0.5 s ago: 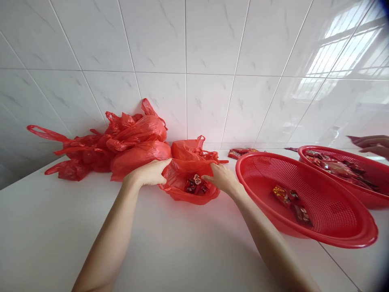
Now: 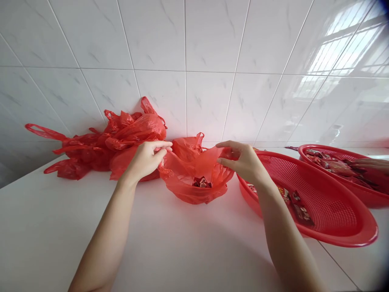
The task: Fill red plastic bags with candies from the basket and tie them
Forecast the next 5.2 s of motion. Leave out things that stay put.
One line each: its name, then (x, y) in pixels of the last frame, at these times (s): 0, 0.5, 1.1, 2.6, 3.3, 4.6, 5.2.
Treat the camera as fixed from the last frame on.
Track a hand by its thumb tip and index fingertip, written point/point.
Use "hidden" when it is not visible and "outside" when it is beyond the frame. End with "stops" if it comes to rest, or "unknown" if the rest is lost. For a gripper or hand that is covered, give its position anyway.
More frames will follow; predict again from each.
red plastic bag: (196, 176) (197, 176) (203, 180) (194, 173) (198, 199) (203, 183) (194, 190)
left hand: (166, 155)/(173, 146) (165, 143)/(167, 138) (185, 149)/(187, 142) (178, 144)/(178, 132) (201, 155)/(204, 146) (200, 165)/(200, 159) (205, 160)/(206, 173)
right hand: (219, 162)/(215, 150) (234, 148)/(233, 135) (234, 144)/(235, 134) (208, 152)/(208, 154) (191, 182)/(198, 185) (204, 153)/(200, 159) (203, 153)/(196, 150)

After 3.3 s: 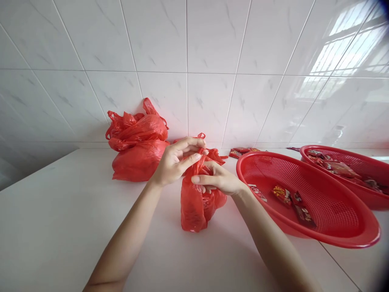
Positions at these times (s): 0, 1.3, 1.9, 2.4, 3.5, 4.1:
red plastic bag: (199, 199) (206, 183) (197, 190) (204, 181) (197, 183) (204, 185)
left hand: (202, 156)/(206, 147) (201, 165)/(201, 159) (206, 161)/(207, 173) (199, 153)/(203, 156) (185, 148)/(183, 153) (207, 161)/(207, 158)
right hand: (193, 182)/(199, 185) (205, 153)/(201, 159) (205, 154)/(197, 150) (210, 157)/(201, 153) (210, 171)/(215, 178) (202, 166)/(201, 158)

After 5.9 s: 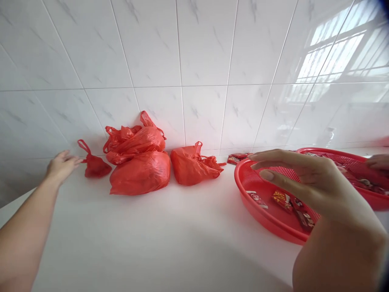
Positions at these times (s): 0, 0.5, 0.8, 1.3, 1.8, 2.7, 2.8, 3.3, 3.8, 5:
red plastic bag: (210, 166) (210, 166) (210, 166) (201, 165) (205, 166) (222, 169) (219, 167) (208, 170) (202, 204) (191, 209)
bundle of red plastic bags: (187, 165) (187, 165) (184, 157) (181, 157) (178, 161) stops
left hand: (78, 154)/(74, 149) (201, 166)/(203, 156) (192, 173)/(195, 172) (178, 170)/(183, 166) (202, 171)/(201, 171) (193, 164)/(196, 166) (185, 160)/(188, 161) (165, 159)/(166, 152) (196, 192)/(199, 184) (183, 182)/(192, 189)
right hand: (264, 172)/(253, 162) (261, 168)/(252, 157) (262, 169)/(253, 157) (262, 175)/(251, 163) (262, 177)/(251, 164) (229, 163)/(222, 146) (233, 162)/(226, 147) (244, 158)/(239, 159) (225, 170)/(215, 170) (214, 207)/(210, 209)

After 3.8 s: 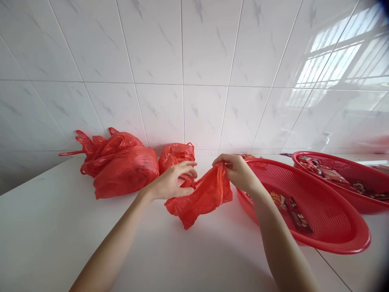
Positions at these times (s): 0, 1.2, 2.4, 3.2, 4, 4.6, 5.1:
red plastic bag: (202, 195) (190, 202) (198, 195) (191, 195) (199, 196) (204, 201) (204, 201)
handful of wrapped candies: (288, 208) (288, 208) (288, 208) (288, 208) (288, 208) (288, 208) (280, 202)
left hand: (193, 190)/(197, 182) (181, 179)/(189, 187) (189, 193)/(194, 201) (169, 206)/(176, 199) (190, 210)/(189, 204) (201, 226)/(210, 211) (198, 226)/(204, 209)
right hand: (223, 169)/(213, 169) (211, 205)/(207, 207) (208, 211)/(201, 196) (214, 211)/(209, 200) (206, 209)/(195, 188) (278, 193)/(267, 176) (300, 221)/(275, 190)

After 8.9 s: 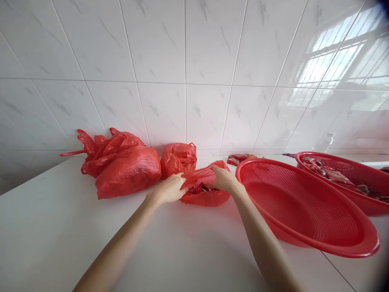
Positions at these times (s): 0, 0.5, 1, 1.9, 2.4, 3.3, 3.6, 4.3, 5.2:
red plastic bag: (204, 187) (201, 184) (196, 179) (198, 188) (197, 189) (195, 187) (196, 194) (186, 197) (197, 182)
left hand: (186, 190)/(189, 184) (172, 197)/(181, 170) (171, 173)/(177, 152) (184, 173)/(184, 171) (168, 189)/(166, 189) (168, 151)/(169, 155) (191, 168)/(189, 156) (185, 160)/(184, 154) (167, 183)/(174, 167)
right hand: (212, 186)/(211, 173) (219, 175)/(219, 155) (229, 159)/(225, 158) (219, 174)/(217, 168) (224, 178)/(227, 178) (228, 145)/(229, 155) (213, 155)/(216, 162) unknown

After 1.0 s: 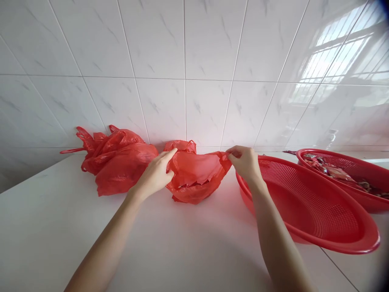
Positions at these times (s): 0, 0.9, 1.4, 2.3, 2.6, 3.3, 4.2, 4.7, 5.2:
red plastic bag: (196, 176) (198, 185) (197, 186) (195, 183) (195, 191) (186, 194) (197, 179) (193, 184) (194, 186)
left hand: (170, 170)/(177, 149) (184, 170)/(184, 168) (168, 186)/(165, 186) (167, 147)/(168, 152) (191, 165)/(189, 153) (184, 157)/(183, 151) (167, 180)/(174, 164) (175, 163)/(174, 149) (174, 162)/(180, 155)
right hand: (230, 156)/(225, 155) (219, 171)/(217, 165) (224, 175)/(227, 175) (229, 142)/(229, 152) (213, 151)/(217, 159) unknown

